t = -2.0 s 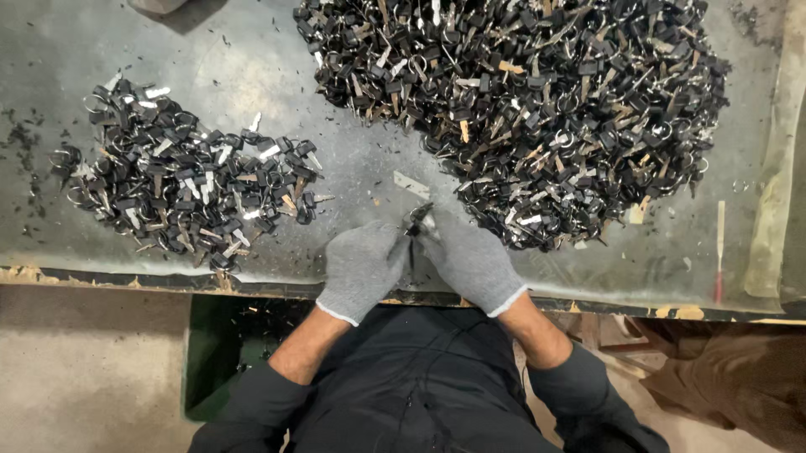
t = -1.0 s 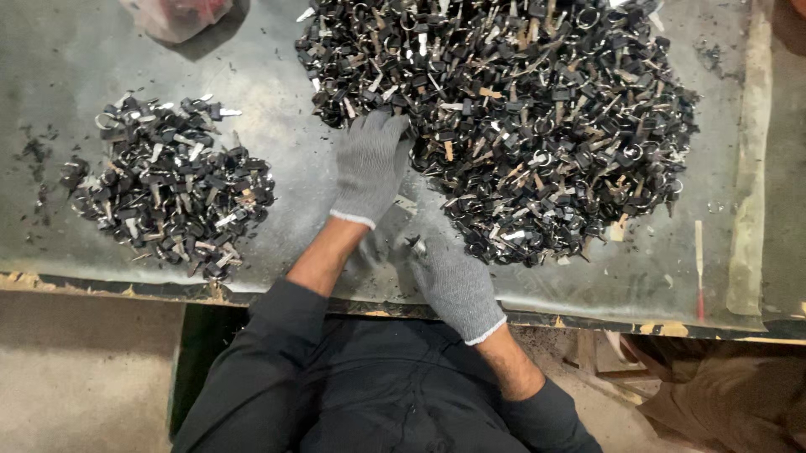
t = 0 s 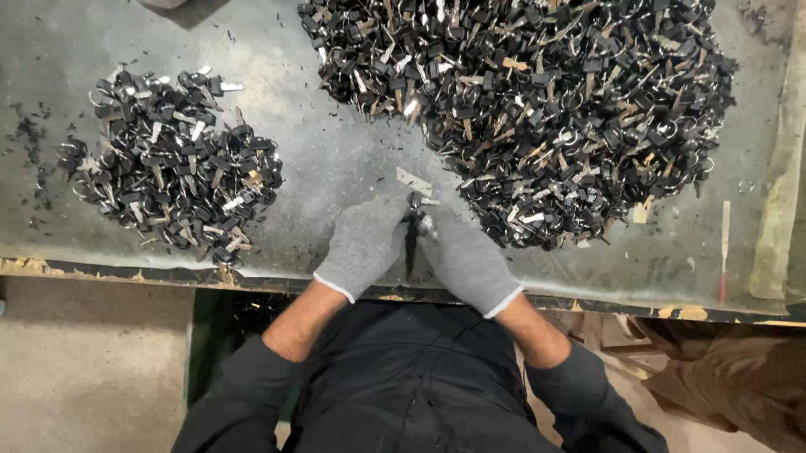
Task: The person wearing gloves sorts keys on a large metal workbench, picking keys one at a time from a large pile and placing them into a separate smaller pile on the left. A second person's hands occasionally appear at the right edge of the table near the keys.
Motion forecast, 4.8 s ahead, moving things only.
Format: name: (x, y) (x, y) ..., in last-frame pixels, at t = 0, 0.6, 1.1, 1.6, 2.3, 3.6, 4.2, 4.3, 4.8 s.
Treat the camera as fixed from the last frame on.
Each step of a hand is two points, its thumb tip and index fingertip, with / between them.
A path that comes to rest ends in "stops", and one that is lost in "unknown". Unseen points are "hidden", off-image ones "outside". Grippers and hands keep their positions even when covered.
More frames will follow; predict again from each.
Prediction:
left hand: (403, 226)/(404, 214) (405, 230)/(409, 215) (402, 226)/(406, 211) (398, 229)/(403, 205) (401, 238)/(396, 236) (401, 232)/(399, 206) (398, 229)/(404, 209) (398, 228)/(400, 202) (394, 225)/(401, 212)
right hand: (423, 245)/(431, 222) (431, 230)/(435, 222) (421, 234)/(434, 224) (415, 232)/(422, 211) (411, 256)/(423, 244) (424, 246)/(430, 211) (432, 235)/(436, 226) (421, 240)/(427, 217) (424, 221)/(433, 211)

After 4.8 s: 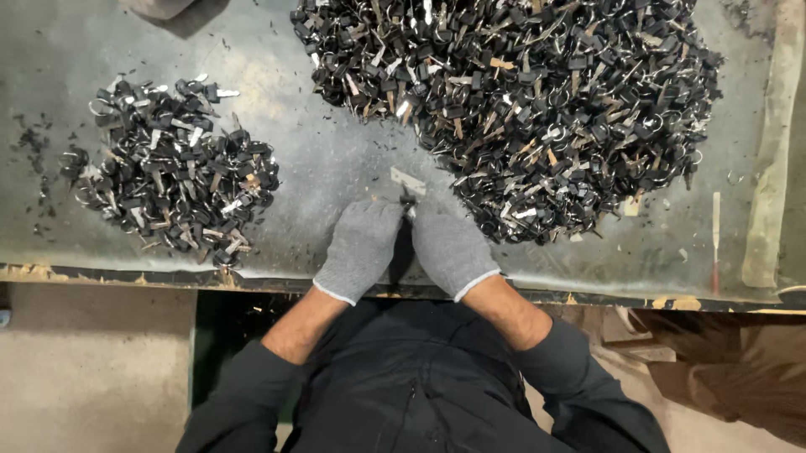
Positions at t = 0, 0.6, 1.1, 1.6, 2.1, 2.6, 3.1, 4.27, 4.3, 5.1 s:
small blade tool with taped handle: (411, 214) (411, 220) (424, 204) (410, 231) (418, 227) (427, 235) (430, 227) (431, 245) (432, 244) (420, 229)
black-headed keys on a ring: (407, 201) (406, 197) (401, 202) (411, 209) (412, 216) (403, 206) (411, 195) (282, 164) stops
left hand: (391, 225)/(397, 212) (391, 230)/(401, 201) (391, 224)/(388, 191) (387, 231)/(401, 210) (395, 235)/(402, 217) (387, 227)/(396, 205) (393, 221)/(389, 198) (408, 266)/(413, 244) (408, 267)/(412, 245) (401, 229)/(397, 216)
right hand: (421, 220)/(429, 210) (424, 230)/(425, 219) (415, 218)/(430, 197) (419, 243)/(428, 240) (428, 238)/(440, 227) (422, 250)/(433, 232) (425, 242)/(439, 217) (415, 265)/(417, 234) (415, 266)/(417, 234) (413, 243)/(424, 226)

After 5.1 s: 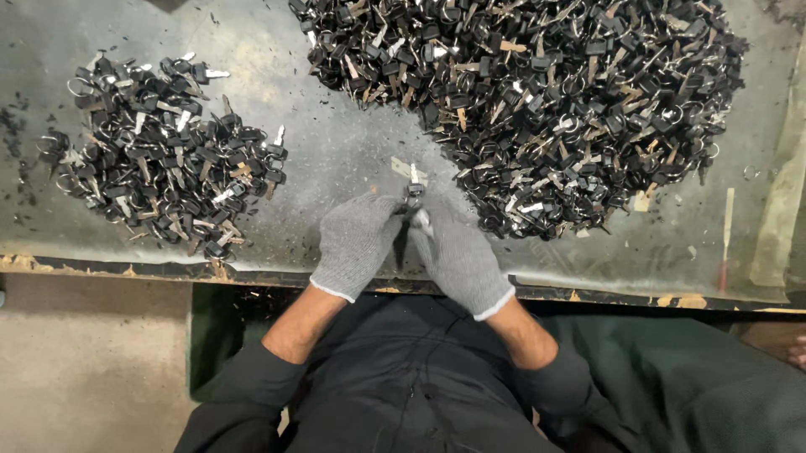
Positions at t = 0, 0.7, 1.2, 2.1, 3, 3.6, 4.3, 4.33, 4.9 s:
small blade tool with taped handle: (421, 220) (416, 212) (414, 217) (414, 223) (421, 237) (418, 230) (417, 220) (415, 220) (418, 214)
black-headed keys on a ring: (413, 193) (415, 199) (409, 192) (415, 209) (416, 213) (403, 197) (408, 198) stops
left hand: (401, 219)/(397, 206) (397, 223)/(400, 209) (387, 220)/(396, 187) (392, 226)/(389, 226) (406, 218)/(411, 195) (395, 221)/(386, 191) (397, 224)/(396, 210) (396, 224)/(397, 211) (398, 213)/(398, 203)
right hand: (414, 234)/(425, 217) (427, 229)/(432, 217) (427, 227)/(431, 204) (421, 233)/(430, 223) (420, 251)/(432, 236) (416, 243)/(430, 214) (416, 232)/(432, 215) (418, 230)/(433, 217) (435, 221)/(438, 218)

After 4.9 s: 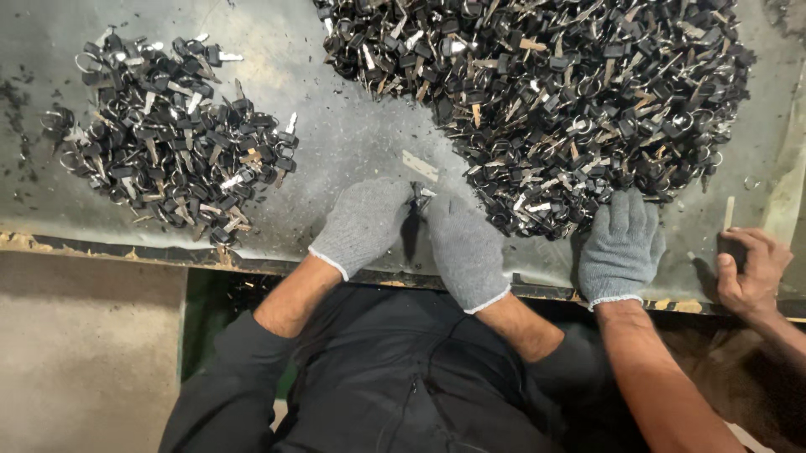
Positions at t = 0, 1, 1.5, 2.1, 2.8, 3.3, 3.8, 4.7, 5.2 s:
small blade tool with taped handle: (423, 210) (421, 205) (420, 205) (434, 192) (423, 214) (419, 207) (425, 213) (436, 212) (420, 200)
black-headed keys on a ring: (417, 194) (413, 197) (415, 194) (412, 200) (412, 203) (412, 197) (377, 180) (306, 144) (306, 144)
left hand: (403, 208)/(403, 199) (397, 212)/(401, 198) (393, 216)/(404, 193) (396, 218)/(397, 182) (400, 223)/(393, 223) (402, 217)/(397, 215) (339, 174)/(336, 171) (405, 210)/(403, 172) (402, 206)/(406, 192)
right hand: (440, 218)/(443, 214) (419, 221)/(432, 203) (424, 220)/(440, 210) (427, 204)/(434, 189) (420, 227)/(433, 201) (427, 222)/(439, 209) (423, 231)/(437, 187) (434, 233)/(446, 206) (430, 220)/(439, 208)

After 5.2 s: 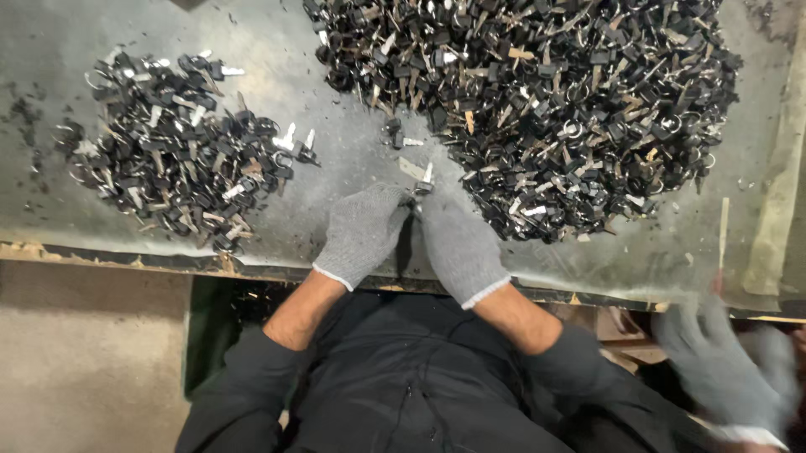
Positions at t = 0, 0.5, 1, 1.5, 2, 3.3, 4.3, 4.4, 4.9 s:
small blade tool with taped handle: (418, 206) (420, 216) (414, 221) (416, 220) (416, 215) (419, 224) (428, 236) (429, 234) (414, 218)
black-headed keys on a ring: (422, 189) (412, 199) (411, 208) (416, 200) (409, 203) (409, 215) hidden hidden hidden
black-headed keys on a ring: hidden hidden hidden hidden hidden hidden (423, 163) (422, 185) (410, 207)
left hand: (401, 212)/(405, 199) (403, 222)/(402, 205) (400, 220)/(403, 206) (394, 228)/(401, 209) (398, 222)/(403, 209) (397, 232)/(388, 228) (424, 196)/(426, 177) (410, 202)/(412, 180) (396, 226)/(399, 215)
right hand: (429, 226)/(437, 214) (426, 225)/(435, 214) (422, 230)/(432, 215) (423, 228)/(441, 216) (428, 221)/(443, 195) (427, 240)/(430, 226) (430, 253)/(442, 216) (429, 253)/(439, 230) (419, 229)/(429, 227)

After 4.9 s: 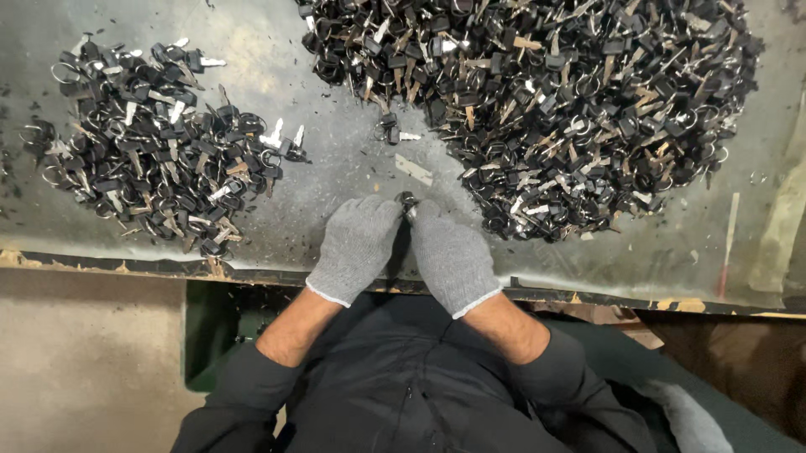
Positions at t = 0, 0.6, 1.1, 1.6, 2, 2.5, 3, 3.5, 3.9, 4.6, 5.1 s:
small blade tool with taped handle: (412, 213) (423, 198) (413, 225) (420, 215) (419, 213) (440, 209) (414, 213) (410, 207) (414, 212) (419, 208) (418, 206)
black-headed keys on a ring: (390, 130) (390, 130) (390, 130) (390, 130) (399, 131) (412, 189) (398, 188) (407, 190) (416, 195) stops
left hand: (392, 221)/(396, 210) (391, 222)/(393, 194) (395, 233)/(391, 229) (384, 218)/(378, 216) (392, 127)/(413, 111) (407, 210)/(404, 183) (400, 213)/(399, 201) (397, 209)/(401, 193) (393, 217)/(397, 201) (394, 218)/(402, 188) (397, 212)/(404, 193)
right hand: (417, 224)/(427, 222) (412, 216)/(417, 198) (420, 231)/(429, 214) (419, 236)/(429, 211) (418, 227)/(429, 207) (429, 228)/(443, 216) (426, 223)/(436, 218) (417, 217)/(426, 199) (416, 226)/(430, 222) (416, 225)/(436, 197) (423, 218)/(437, 197)

